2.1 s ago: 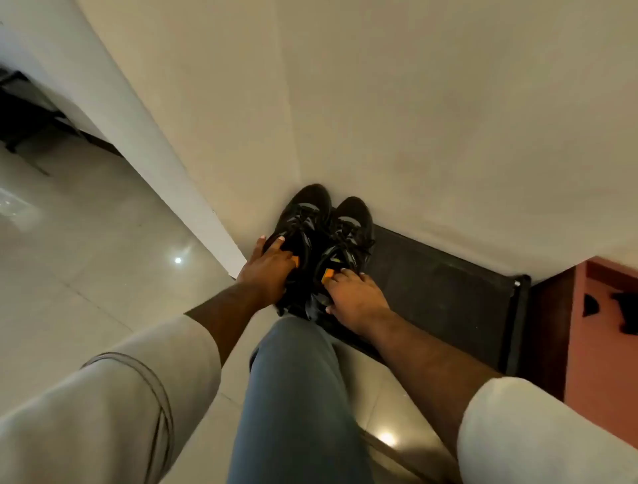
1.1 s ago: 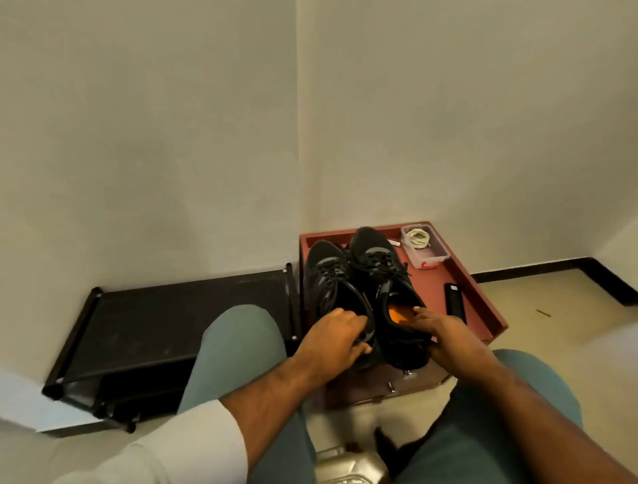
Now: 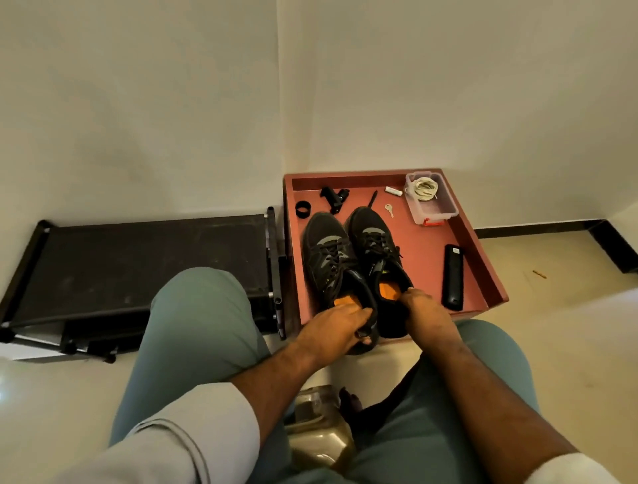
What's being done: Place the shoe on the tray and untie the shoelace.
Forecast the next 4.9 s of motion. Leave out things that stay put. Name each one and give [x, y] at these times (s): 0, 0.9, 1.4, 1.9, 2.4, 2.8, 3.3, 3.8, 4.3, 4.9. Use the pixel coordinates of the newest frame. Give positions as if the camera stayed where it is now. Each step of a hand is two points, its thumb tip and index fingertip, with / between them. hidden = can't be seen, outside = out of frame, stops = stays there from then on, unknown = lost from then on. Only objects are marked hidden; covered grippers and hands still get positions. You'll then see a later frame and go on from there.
black sneaker with orange insole: [336, 274] [331, 285] [331, 285] [331, 285] [336, 286] [334, 286] [331, 285] [330, 283] [331, 288] [333, 299]
black shoelace: [331, 257] [327, 267] [335, 267] [334, 270] [338, 268] [336, 269] [330, 268] [333, 267] [332, 274] [343, 285]
left hand: [363, 333]/[369, 305] [328, 299]/[326, 293] [321, 287]/[321, 290] [249, 258]/[253, 260] [330, 290]/[332, 262] [316, 279]/[322, 280] [289, 263]/[279, 231] [333, 294]/[338, 273] [333, 290]/[328, 291] [335, 308]/[336, 287]
right hand: [409, 315]/[395, 306] [352, 268]/[336, 264] [363, 266]/[358, 266] [439, 253]/[437, 245] [361, 292]/[346, 263] [359, 277]/[347, 271] [379, 266]/[378, 251] [340, 286]/[336, 279] [338, 294]/[332, 289] [357, 292]/[355, 281]

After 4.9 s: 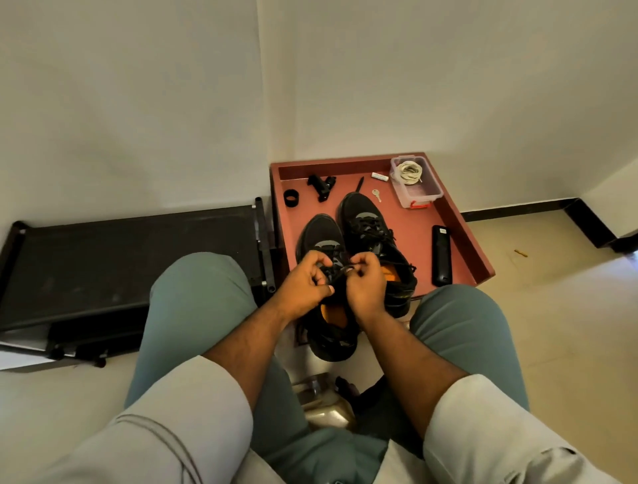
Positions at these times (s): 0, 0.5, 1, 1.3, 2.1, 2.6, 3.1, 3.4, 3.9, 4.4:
black shoelace: [337, 266] [328, 269] [332, 265] [334, 269] [332, 271] [323, 269] [338, 271] [328, 267] [335, 266] [323, 267]
left hand: [330, 290]/[330, 269] [244, 237]/[222, 230] [335, 291]/[337, 264] [319, 287]/[330, 261] [321, 273]/[317, 254] [278, 253]/[278, 249] [337, 289]/[341, 279] [304, 256]/[305, 254] [339, 291]/[339, 272] [304, 263]/[292, 239]
right hand: [351, 274]/[348, 263] [442, 215]/[447, 193] [341, 287]/[338, 274] [356, 281]/[351, 278] [352, 288]/[350, 282] [354, 286]/[352, 283] [351, 290]/[350, 282] [352, 286]/[349, 281] [349, 287]/[346, 274] [342, 293]/[337, 269]

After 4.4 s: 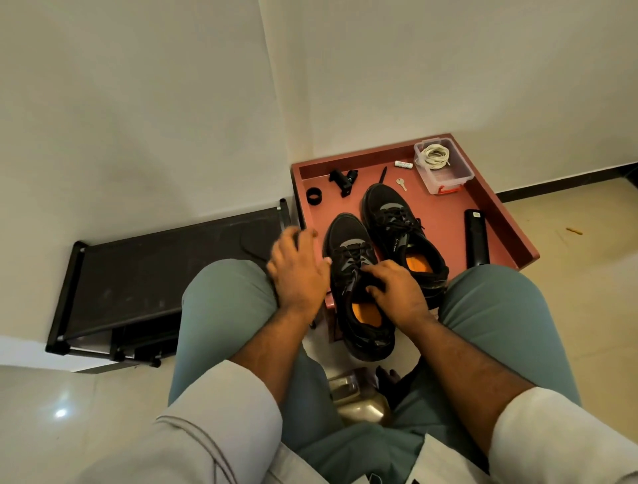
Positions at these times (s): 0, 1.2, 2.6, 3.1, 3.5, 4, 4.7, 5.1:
black sneaker with orange insole: [356, 281] [358, 281] [356, 281] [354, 281] [356, 283] [361, 297] [362, 293] [360, 291]
black shoelace: [348, 262] [357, 261] [354, 260] [355, 261] [361, 263] [363, 276] [364, 271] [355, 271]
left hand: [328, 259]/[314, 236] [356, 284]/[347, 285] [354, 285]/[345, 278] [356, 285]/[346, 273] [352, 289]/[352, 254] [367, 293]/[363, 286] [365, 284]/[366, 278] [340, 259]/[330, 252]
right hand: [370, 287]/[362, 263] [382, 270]/[377, 244] [388, 250]/[384, 246] [365, 277]/[365, 274] [408, 248]/[428, 221] [373, 295]/[365, 281] [375, 285]/[367, 277] [378, 280]/[372, 270]

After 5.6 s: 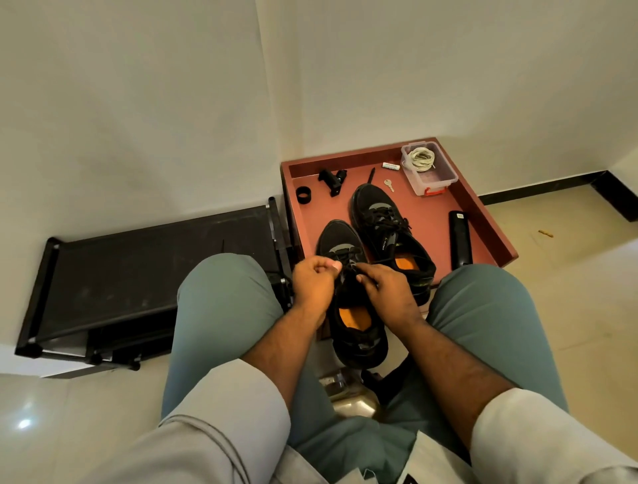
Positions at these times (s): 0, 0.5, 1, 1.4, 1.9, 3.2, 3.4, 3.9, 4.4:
left hand: [338, 265]/[337, 267] [351, 276]/[354, 260] [347, 274]/[352, 276] [324, 263]/[331, 270] [305, 247]/[314, 231] [363, 280]/[347, 285] [341, 278]/[334, 285] [339, 282]/[337, 283] [342, 281]/[341, 283]
right hand: [361, 278]/[357, 264] [366, 279]/[358, 265] [364, 278]/[359, 264] [365, 274]/[361, 262] [370, 274]/[366, 265] [365, 278]/[362, 266] [368, 275]/[363, 266] [347, 277]/[345, 275] [349, 288]/[349, 276]

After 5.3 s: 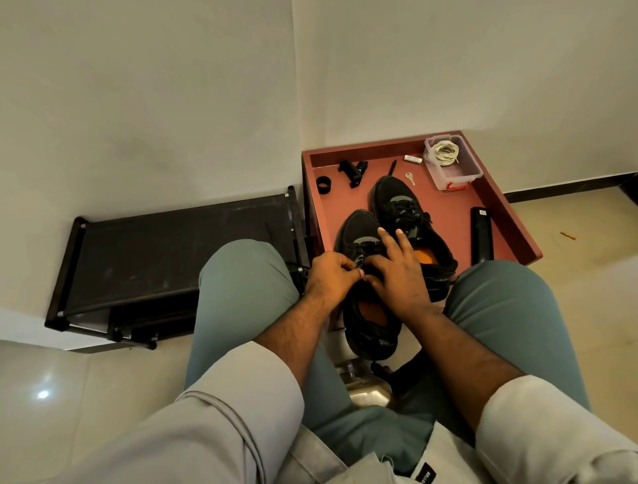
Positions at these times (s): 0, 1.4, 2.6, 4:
black sneaker with orange insole: [365, 281] [366, 277] stops
left hand: [361, 271]/[360, 274] [350, 265]/[354, 271] [347, 244]/[347, 245] [316, 227]/[319, 224]
right hand: [368, 277]/[369, 267] [501, 222]/[502, 221] [382, 261]/[378, 247] [386, 263]/[381, 250]

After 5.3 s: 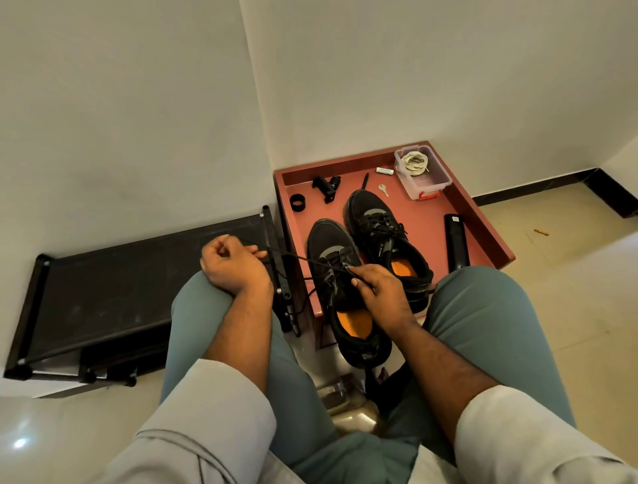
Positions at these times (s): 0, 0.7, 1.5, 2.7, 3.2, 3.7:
black shoelace: [319, 264] [342, 269] [345, 267] [345, 266] [345, 265] [350, 266]
left hand: [226, 240]/[229, 235] [328, 270]/[331, 275] [334, 282]/[336, 269] [328, 284]/[330, 273] [347, 285]/[350, 276] [338, 293]/[339, 279]
right hand: [356, 281]/[351, 268] [364, 285]/[356, 259] [359, 266]/[360, 264] [362, 254]/[364, 255] [350, 285]/[345, 277] [440, 226]/[439, 227]

